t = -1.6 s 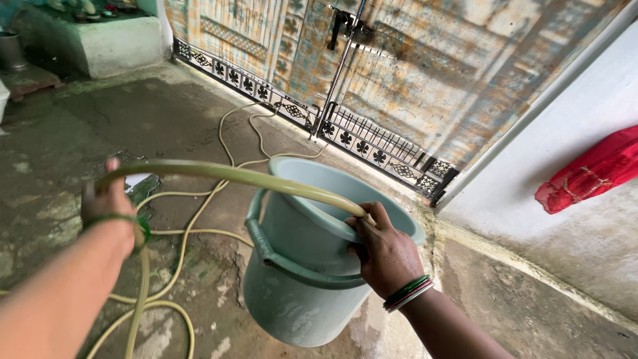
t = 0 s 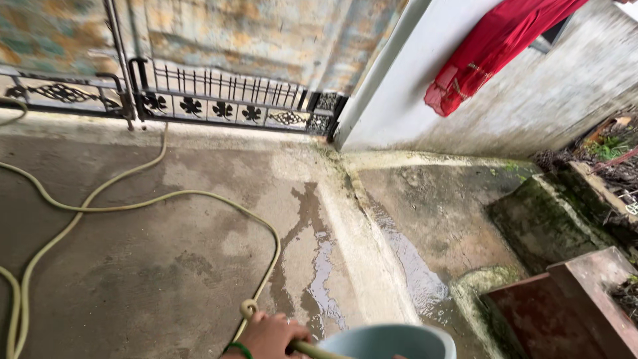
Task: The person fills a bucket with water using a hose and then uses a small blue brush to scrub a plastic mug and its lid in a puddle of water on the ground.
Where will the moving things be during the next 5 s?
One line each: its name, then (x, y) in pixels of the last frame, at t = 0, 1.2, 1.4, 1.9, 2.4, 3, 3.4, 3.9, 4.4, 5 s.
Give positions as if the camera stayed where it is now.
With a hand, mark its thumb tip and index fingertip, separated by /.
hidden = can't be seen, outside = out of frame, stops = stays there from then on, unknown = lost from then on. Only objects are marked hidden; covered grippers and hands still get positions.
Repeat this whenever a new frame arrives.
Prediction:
light blue plastic bucket: hidden (384, 325) (370, 339) outside outside outside outside outside hidden hidden
yellow-green garden hose: (279, 337) (318, 300) (331, 314) outside outside outside outside outside hidden hidden
left hand: (307, 357)/(303, 353) (326, 305)/(321, 299) (335, 315)/(333, 306) outside outside outside outside outside unknown

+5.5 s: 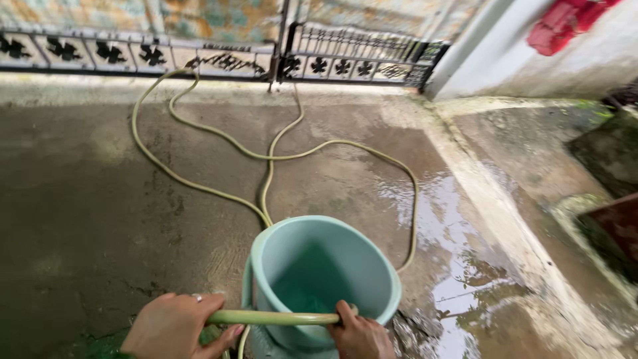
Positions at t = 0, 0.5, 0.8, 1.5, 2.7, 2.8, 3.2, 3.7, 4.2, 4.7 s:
light blue plastic bucket: (321, 284) (263, 240) (253, 228) (255, 242) (243, 245) stops
yellow-green garden hose: (254, 317) (216, 280) (212, 278) (240, 271) (209, 273) (198, 270) (212, 291) (227, 271) (278, 184) (278, 184)
left hand: (237, 328)/(213, 318) (187, 282)/(174, 282) (183, 271)/(172, 264) (216, 265)/(213, 259) (194, 297)/(199, 264) (200, 297)/(199, 264) (195, 296)/(203, 276) (205, 282)/(218, 263) (205, 285)/(200, 251) (202, 280)/(208, 244)
right hand: (333, 326)/(340, 321) (285, 268)/(286, 271) (270, 263)/(273, 265) (277, 271)/(277, 259) (274, 294)/(275, 276) (275, 292)/(276, 274) (277, 290)/(279, 279) (279, 289)/(281, 275) (273, 280)/(275, 263) (270, 256)/(278, 237)

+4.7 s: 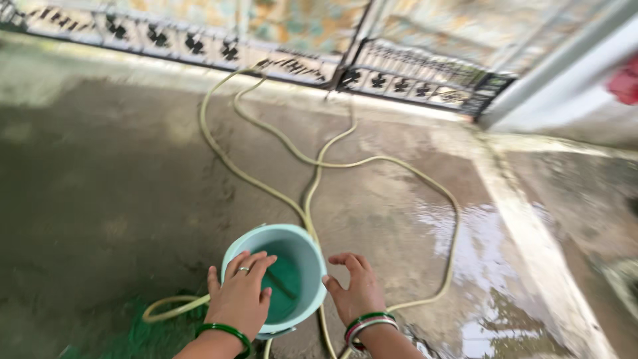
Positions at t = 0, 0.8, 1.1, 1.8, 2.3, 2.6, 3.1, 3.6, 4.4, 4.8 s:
left hand: (266, 291)/(271, 258) (567, 320)/(577, 304) outside outside outside outside outside outside unknown
right hand: (327, 278)/(335, 261) (602, 354)/(603, 342) outside outside outside outside outside outside unknown

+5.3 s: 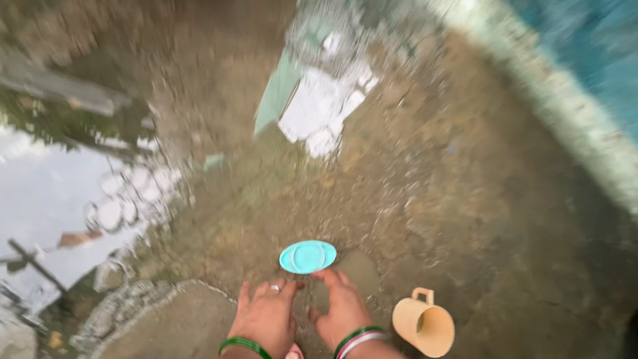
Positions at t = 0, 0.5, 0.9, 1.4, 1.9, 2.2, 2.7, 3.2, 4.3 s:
small blue scrub brush: (307, 256) (307, 256) outside (286, 357) (224, 340) (198, 318) (174, 322) (163, 282) (158, 213)
orange plastic mug: (424, 325) (424, 325) (424, 325) (156, 312) outside outside outside outside outside
left hand: (288, 319)/(296, 283) outside/(90, 310) outside/(162, 328) outside/(158, 357) outside outside outside outside outside
right hand: (311, 314)/(314, 274) outside/(116, 314) outside/(209, 344) outside/(232, 330) outside/(155, 327) outside/(108, 313) outside/(29, 356) outside/(13, 338) (59, 328)/(51, 289)

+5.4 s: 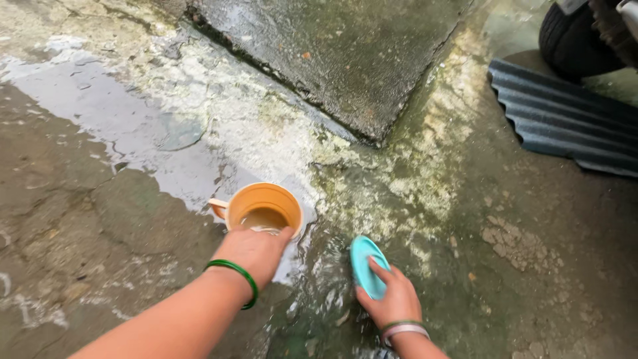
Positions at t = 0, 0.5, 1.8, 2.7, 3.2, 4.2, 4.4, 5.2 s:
small blue scrub brush: (370, 267) (329, 239) (330, 237) (356, 242) (342, 248) (337, 254) (386, 252) (374, 274)
orange plastic mug: (263, 212) (275, 204) (278, 194) (289, 197) (285, 202) (282, 200) (282, 200) (273, 214)
left hand: (272, 246)/(288, 231) (285, 240)/(294, 229) (288, 228)/(300, 219) (292, 236)/(301, 228) (287, 236)/(298, 228) (288, 234)/(297, 226) (278, 234)/(295, 228) (277, 249)/(288, 244)
right hand: (353, 289)/(366, 259) (320, 270)/(330, 237) (326, 262)/(337, 230) (348, 265)/(364, 240) (341, 271)/(355, 244) (341, 277)/(349, 245) (366, 278)/(380, 250) (362, 300)/(372, 267)

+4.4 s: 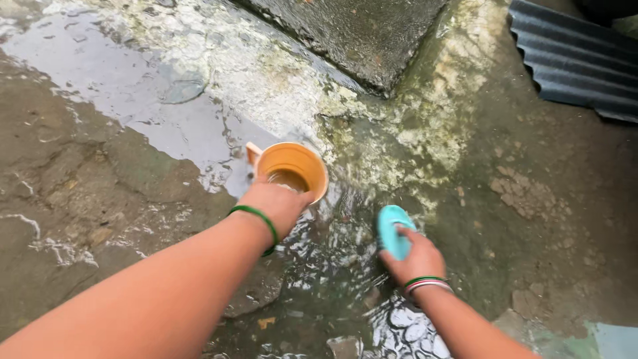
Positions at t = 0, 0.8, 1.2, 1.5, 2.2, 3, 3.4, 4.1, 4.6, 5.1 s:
small blue scrub brush: (396, 232) (382, 254) (396, 251) (402, 241) (436, 220) (426, 219) (424, 231) (434, 239) (386, 205) (345, 182)
orange plastic mug: (290, 174) (280, 188) (335, 194) (350, 188) (352, 193) (354, 195) (350, 195) (350, 197) (311, 141) (299, 142)
left hand: (285, 209)/(302, 203) (283, 224)/(295, 219) (333, 229)/(343, 224) (357, 218)/(361, 220) (361, 219)/(364, 223) (360, 225)/(363, 226) (357, 225)/(361, 228) (357, 227)/(361, 229) (320, 174)/(325, 174) (308, 171)/(316, 169)
right hand: (374, 258)/(390, 231) (369, 280)/(380, 247) (385, 274)/(404, 248) (390, 264)/(413, 243) (413, 235)/(433, 216) (411, 238)/(436, 225) (408, 249)/(431, 234) (404, 255)/(426, 239) (370, 225)/(394, 207) (342, 202)/(364, 184)

